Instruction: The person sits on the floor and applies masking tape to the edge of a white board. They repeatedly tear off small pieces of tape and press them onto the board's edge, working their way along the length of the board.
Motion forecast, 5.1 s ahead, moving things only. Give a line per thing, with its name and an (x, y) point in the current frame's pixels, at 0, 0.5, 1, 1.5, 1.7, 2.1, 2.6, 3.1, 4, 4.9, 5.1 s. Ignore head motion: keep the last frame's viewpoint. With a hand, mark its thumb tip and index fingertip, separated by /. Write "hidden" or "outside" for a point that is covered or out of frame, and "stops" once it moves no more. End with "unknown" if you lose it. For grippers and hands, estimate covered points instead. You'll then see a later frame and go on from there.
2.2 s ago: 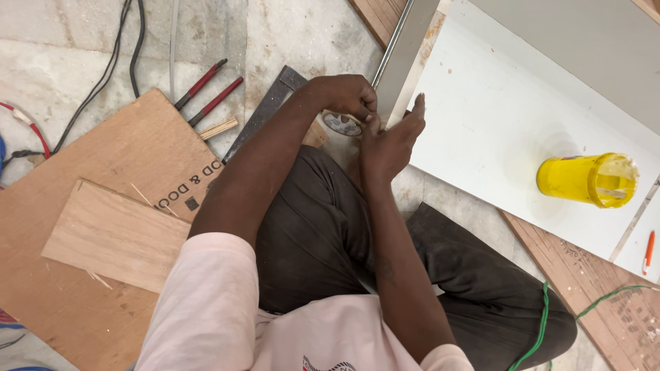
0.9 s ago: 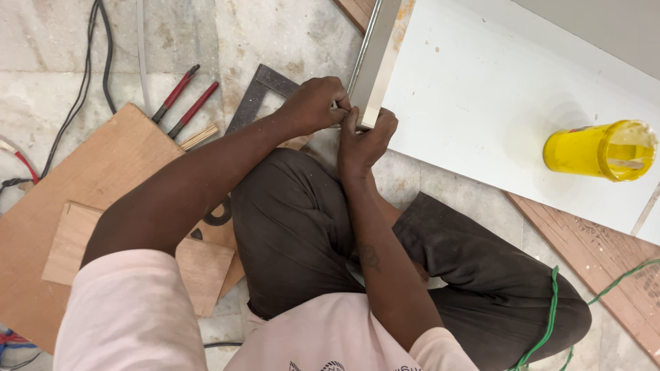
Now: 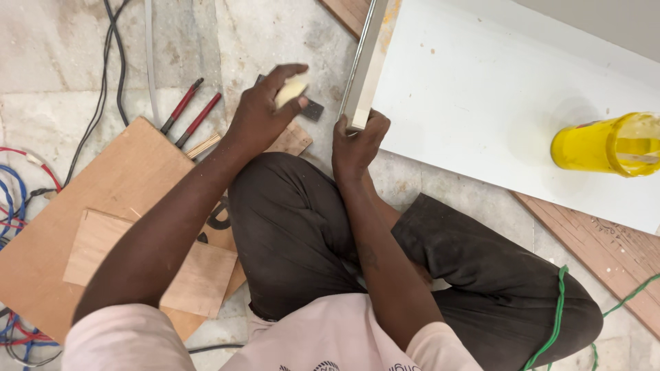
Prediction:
roll of cream masking tape: (291, 93) (319, 86) (332, 91) (313, 121) (310, 136) (300, 143) (264, 92) (386, 137) (380, 116) (365, 50) (378, 51)
left hand: (308, 101)/(306, 66) (349, 108)/(321, 55) (354, 99)/(341, 52) (321, 92)/(308, 72) (330, 99)/(312, 80) (317, 104)/(297, 93) (273, 99)/(236, 61) (395, 161)/(368, 90) (383, 113)/(361, 73) (374, 97)/(411, 11) (386, 75)/(416, 18)
right hand: (341, 116)/(364, 112) (347, 146)/(359, 106) (346, 148)/(352, 110) (344, 153)/(352, 109) (342, 155)/(349, 110) (342, 155)/(354, 112) (401, 147)/(399, 153) (372, 173)/(390, 154) (379, 139)/(381, 133) (400, 67)/(399, 67) (409, 49)/(404, 61)

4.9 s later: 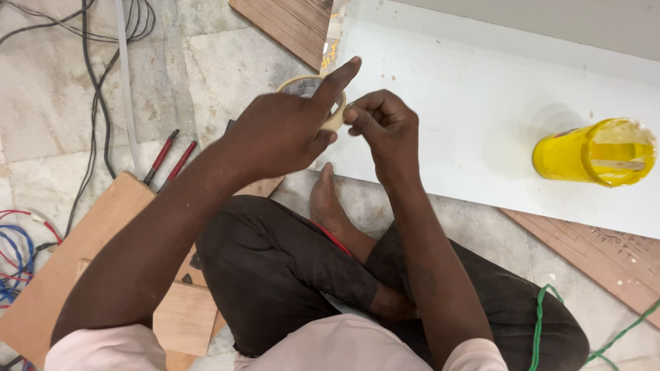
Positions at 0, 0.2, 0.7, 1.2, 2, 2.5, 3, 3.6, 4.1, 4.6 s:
roll of cream masking tape: (312, 102) (326, 100) (310, 81) (294, 63) (275, 62) (275, 87) (275, 106) (300, 116) (334, 118) hidden
left hand: (329, 141)/(346, 63) (337, 121)/(356, 66) (332, 92)/(321, 76) (344, 95)/(340, 97) (340, 89)/(324, 91) (303, 76)/(297, 68) (306, 93)/(297, 96) (329, 102)/(327, 100) (358, 98)/(358, 98) (366, 102)/(364, 97)
right hand: (348, 111)/(352, 110) (360, 92)/(360, 102) (351, 89)/(351, 100) (338, 99)/(338, 101) (345, 92)/(337, 102) (348, 96)/(343, 104) (361, 97)/(357, 109) (361, 81)/(371, 77) (361, 96)/(408, 46) (358, 96)/(411, 38)

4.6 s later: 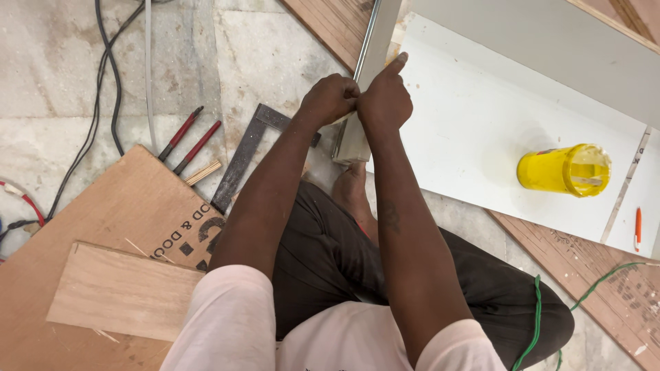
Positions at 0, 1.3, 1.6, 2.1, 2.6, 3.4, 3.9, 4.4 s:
roll of cream masking tape: hidden (323, 103) (318, 65) (346, 149) (396, 180) (378, 178) (382, 176) (385, 175)
left hand: (359, 105)/(356, 100) (335, 97)/(313, 85) (325, 72)/(318, 46) (357, 162)/(330, 101) (389, 200)/(362, 158) (348, 114)/(340, 104) (342, 116)/(337, 106) (342, 114)/(336, 104)
right hand: (353, 99)/(410, 56) (372, 126)/(367, 107) (372, 139)/(366, 131) (373, 154)/(367, 140) (404, 192)/(397, 189) (386, 177)/(378, 174) (391, 175)/(381, 175) (395, 175)/(386, 173)

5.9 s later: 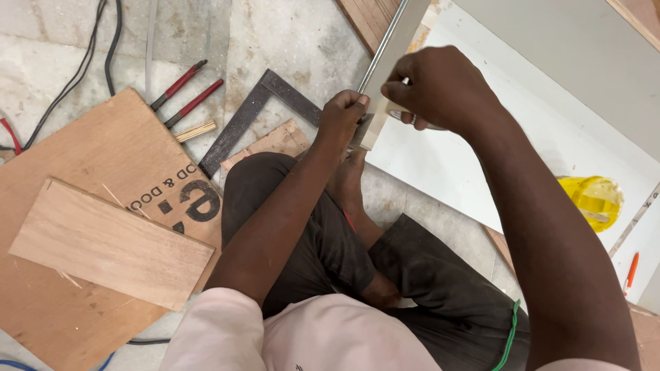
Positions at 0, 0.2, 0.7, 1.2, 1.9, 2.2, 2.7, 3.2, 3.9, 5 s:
roll of cream masking tape: (415, 116) (411, 112) (416, 112) (420, 116) (439, 142) (425, 153) (389, 153) (371, 143) (350, 146) (356, 140)
left hand: (366, 98)/(370, 107) (370, 98)/(372, 105) (380, 105)/(375, 97) (369, 110)/(374, 95) (378, 140)/(369, 102) (367, 140)/(360, 96) (361, 139)/(357, 93) (372, 127)/(355, 108) (359, 120)/(346, 99) (348, 83)/(338, 103)
right hand: (387, 89)/(394, 95) (380, 83)/(384, 90) (390, 86)/(392, 94) (398, 85)/(397, 98) (413, 120)/(414, 130) (402, 128)/(400, 129) (377, 128)/(372, 133) (361, 122)/(358, 131) (345, 118)/(337, 120) (344, 151)/(361, 131)

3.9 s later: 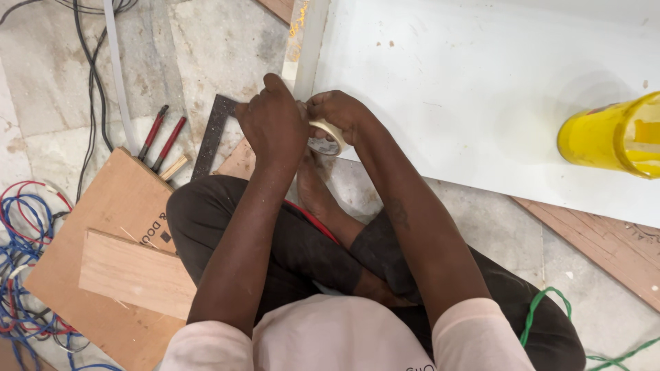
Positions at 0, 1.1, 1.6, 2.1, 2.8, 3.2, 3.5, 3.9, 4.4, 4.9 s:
roll of cream masking tape: (324, 137) (306, 135) (308, 141) (319, 125) (325, 111) (356, 111) (325, 80) (338, 28) (338, 26) (331, 26)
left hand: (307, 112)/(279, 97) (254, 86)/(279, 102) (252, 87)/(278, 102) (259, 91)/(278, 99) (270, 98)/(283, 100) (273, 86)/(271, 74) (323, 67)/(310, 62) outside/(295, 23) (301, 9)/(311, 24) (309, 13)/(317, 30)
right hand: (307, 111)/(302, 115) (293, 149)/(311, 123) (298, 155)/(307, 130) (302, 142)/(316, 114) (311, 107)/(324, 96) (352, 112)/(351, 89) (315, 93)/(309, 40) (320, 17)/(332, 1) (317, 5)/(330, 9) outside/(309, 4)

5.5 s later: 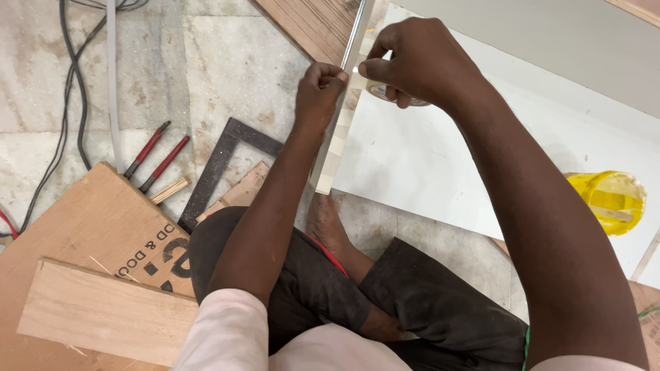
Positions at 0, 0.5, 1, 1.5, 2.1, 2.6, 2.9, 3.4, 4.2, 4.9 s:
roll of cream masking tape: (397, 94) (403, 116) (364, 126) (357, 128) (339, 131) (345, 119) (349, 117) (356, 138) (391, 117) (384, 112)
left hand: (346, 73)/(343, 72) (354, 79)/(339, 84) (350, 93)/(328, 92) (344, 100)/(327, 63) (335, 82)/(325, 37) (317, 73)/(313, 56) (308, 77)/(309, 67) (308, 75)/(309, 75) (338, 2)/outside outside
right hand: (365, 69)/(379, 69) (380, 92)/(380, 90) (349, 98)/(350, 102) (339, 105)/(337, 107) (349, 102)/(341, 109) (333, 131)/(352, 107) (335, 131)/(355, 107) (341, 152)/(359, 129) (386, 123)/(396, 102) (374, 121)/(391, 100)

